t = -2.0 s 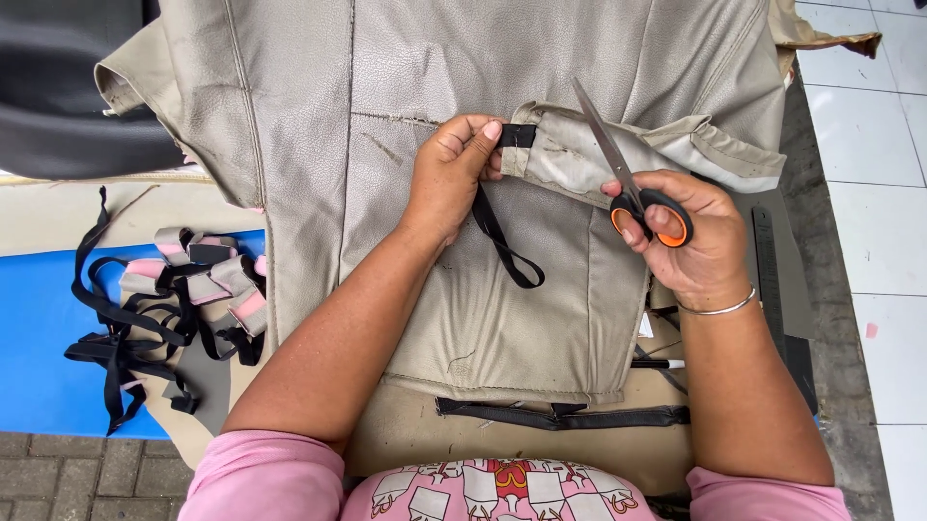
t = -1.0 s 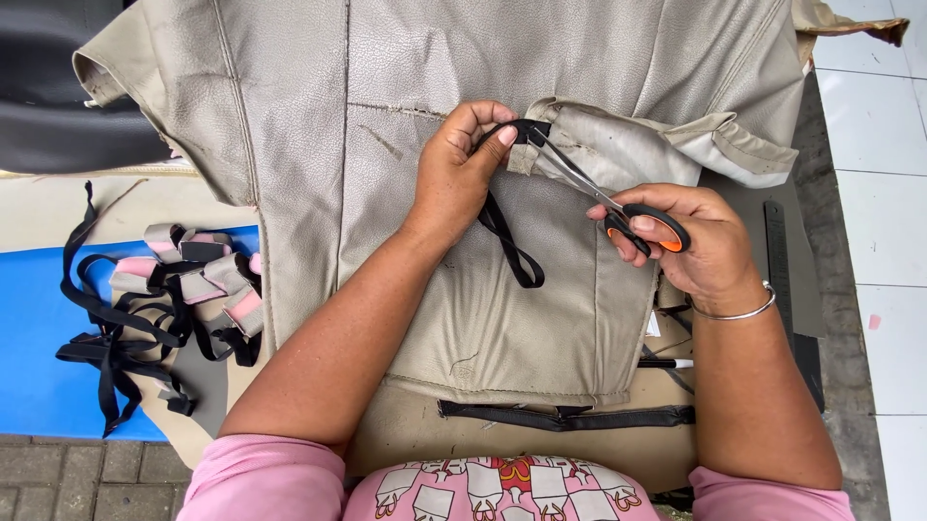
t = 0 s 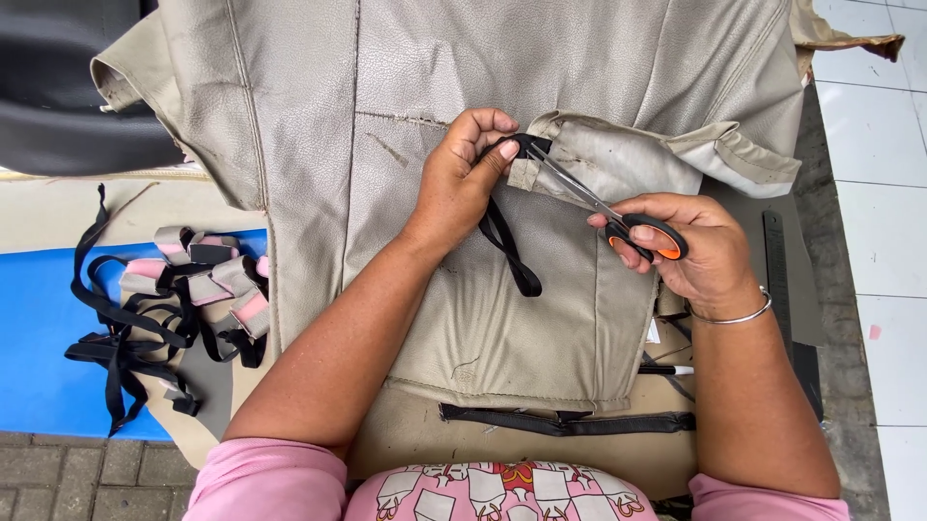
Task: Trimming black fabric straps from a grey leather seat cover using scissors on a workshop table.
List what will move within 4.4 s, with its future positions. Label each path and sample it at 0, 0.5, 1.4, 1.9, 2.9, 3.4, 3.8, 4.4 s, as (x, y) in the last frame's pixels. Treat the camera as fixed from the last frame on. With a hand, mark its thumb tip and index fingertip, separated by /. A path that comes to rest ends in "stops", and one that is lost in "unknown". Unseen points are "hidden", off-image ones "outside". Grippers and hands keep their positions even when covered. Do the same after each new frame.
black and orange scissors: (611, 216) (604, 208) (617, 221) (605, 215) (605, 200) stops
black fabric strap loop: (500, 229) (511, 238) (503, 231) (497, 230) (508, 233) (512, 250) (511, 249) (501, 240)
left hand: (515, 143)/(514, 125) (533, 163)/(529, 136) (519, 146)/(516, 137) (511, 138)/(511, 124) (519, 166)/(523, 146) (522, 192)/(507, 191) (537, 194)/(540, 150) (517, 154)/(518, 144)
right hand: (633, 233)/(607, 209) (625, 231)/(605, 197) (639, 239)/(612, 219) (629, 239)/(609, 209) (605, 223)/(602, 195) (597, 213)/(595, 191) (594, 214)/(591, 189) (603, 220)/(592, 194)

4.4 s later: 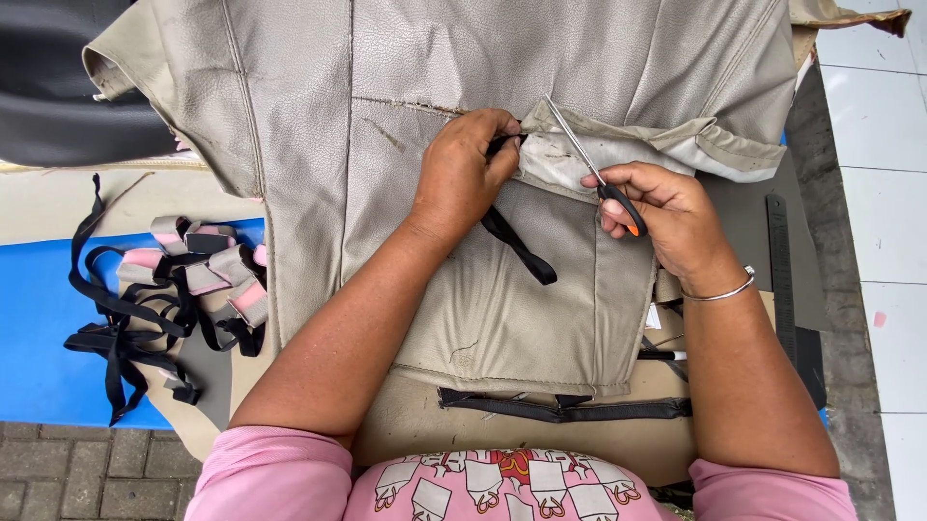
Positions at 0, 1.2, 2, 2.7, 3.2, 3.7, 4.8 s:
black and orange scissors: (601, 184) (552, 201) (543, 204) (653, 153) (615, 171) (580, 197) (550, 203)
black fabric strap loop: (500, 227) (477, 206) (481, 210) (502, 223) (495, 220) (503, 225) (488, 211)
grey leather seat cover: (552, 162) (561, 142) (563, 134) (566, 148) (568, 147) (583, 142) (559, 120)
left hand: (515, 139)/(516, 129) (493, 102)/(481, 99) (509, 108)/(487, 104) (544, 172)/(541, 127) (535, 125)/(536, 122) (533, 140)/(523, 81) (509, 124)/(492, 68)
right hand: (602, 204)/(591, 179) (574, 220)/(533, 212) (559, 235)/(551, 207) (636, 186)/(638, 140) (600, 204)/(608, 147) (586, 224)/(565, 195) (557, 230)/(535, 211)

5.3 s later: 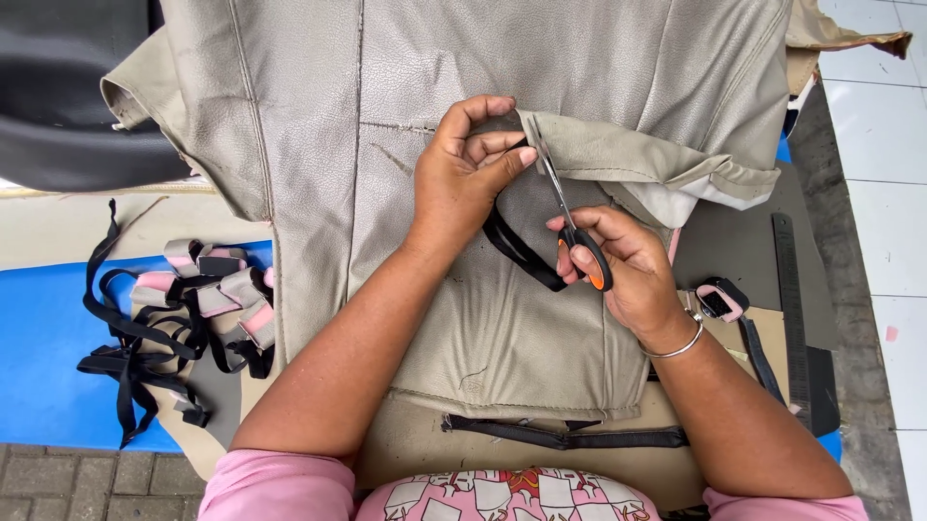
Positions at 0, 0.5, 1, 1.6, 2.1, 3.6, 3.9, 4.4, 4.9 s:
black and orange scissors: (568, 220) (578, 208) (573, 215) (568, 221) (567, 218) (546, 231) (549, 232) (553, 230) (559, 226)
black fabric strap loop: (503, 234) (520, 213) (510, 233) (509, 232) (505, 231) (507, 232) (508, 230) (504, 231) (513, 224)
left hand: (531, 153)/(502, 108) (537, 134)/(543, 147) (532, 144)/(531, 147) (517, 130)/(515, 121) (515, 133)/(519, 128) (516, 138)/(519, 134) (521, 142)/(511, 141) (518, 135)/(507, 106) (518, 145)/(501, 105)
right hand: (575, 248)/(556, 223) (578, 240)/(565, 206) (579, 241)/(561, 210) (591, 249)/(564, 221) (589, 251)/(570, 222) (551, 261)/(530, 233) (559, 262)/(533, 234) (565, 260)/(536, 233) (575, 257)/(544, 227)

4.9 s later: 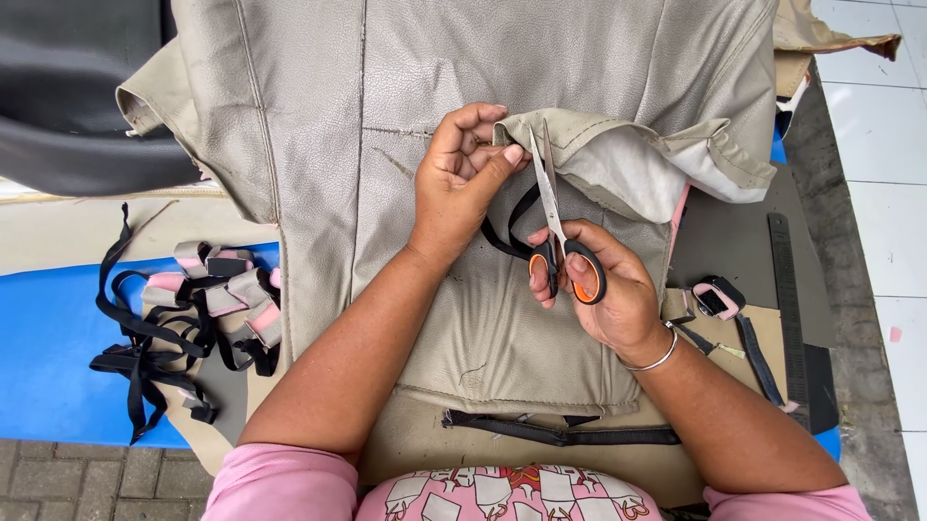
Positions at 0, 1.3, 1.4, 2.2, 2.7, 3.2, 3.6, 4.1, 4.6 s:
black and orange scissors: (555, 226) (553, 230) (555, 230) (538, 226) (568, 207) (557, 225) (558, 223) (560, 224) (559, 212)
black fabric strap loop: (510, 224) (504, 225) (504, 225) (500, 211) (525, 233) (500, 210) (501, 208) (500, 208) (513, 221)
grey leather seat cover: (571, 148) (566, 152) (566, 152) (564, 153) (588, 171) (570, 147) (570, 149) (570, 149) (574, 156)
left hand: (514, 148)/(497, 109) (510, 146)/(501, 127) (504, 146)/(496, 129) (511, 148)/(504, 135) (546, 185)/(542, 171) (507, 139)/(496, 125) (506, 140)/(496, 128) (505, 141)/(498, 129) (530, 159)/(522, 145)
right hand: (570, 255)/(540, 226) (572, 259)/(545, 235) (575, 259)/(546, 235) (542, 259)/(527, 234) (574, 238)/(555, 211) (581, 255)/(544, 229) (583, 253)/(543, 226) (581, 251)/(550, 227) (572, 246)/(562, 218)

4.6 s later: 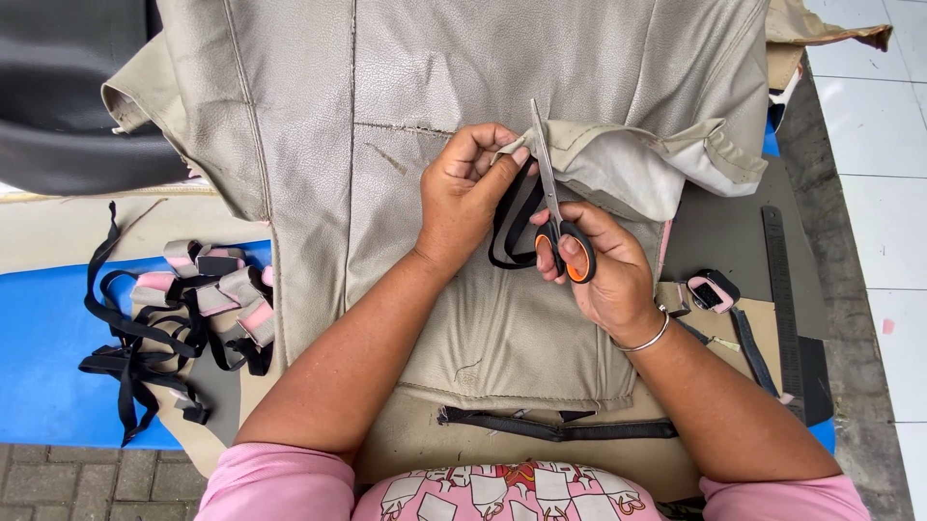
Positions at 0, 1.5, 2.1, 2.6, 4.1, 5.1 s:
black and orange scissors: (553, 207) (545, 223) (564, 206) (547, 223) (536, 222) (533, 220)
left hand: (524, 154)/(516, 140) (493, 140)/(485, 131) (509, 150)/(501, 139) (502, 140)/(497, 129) (493, 138)/(482, 125) (489, 136)/(479, 126)
right hand: (567, 241)/(556, 213) (563, 250)/(534, 226) (576, 235)/(550, 213) (563, 254)/(540, 228) (549, 248)/(527, 227) (549, 246)/(527, 229)

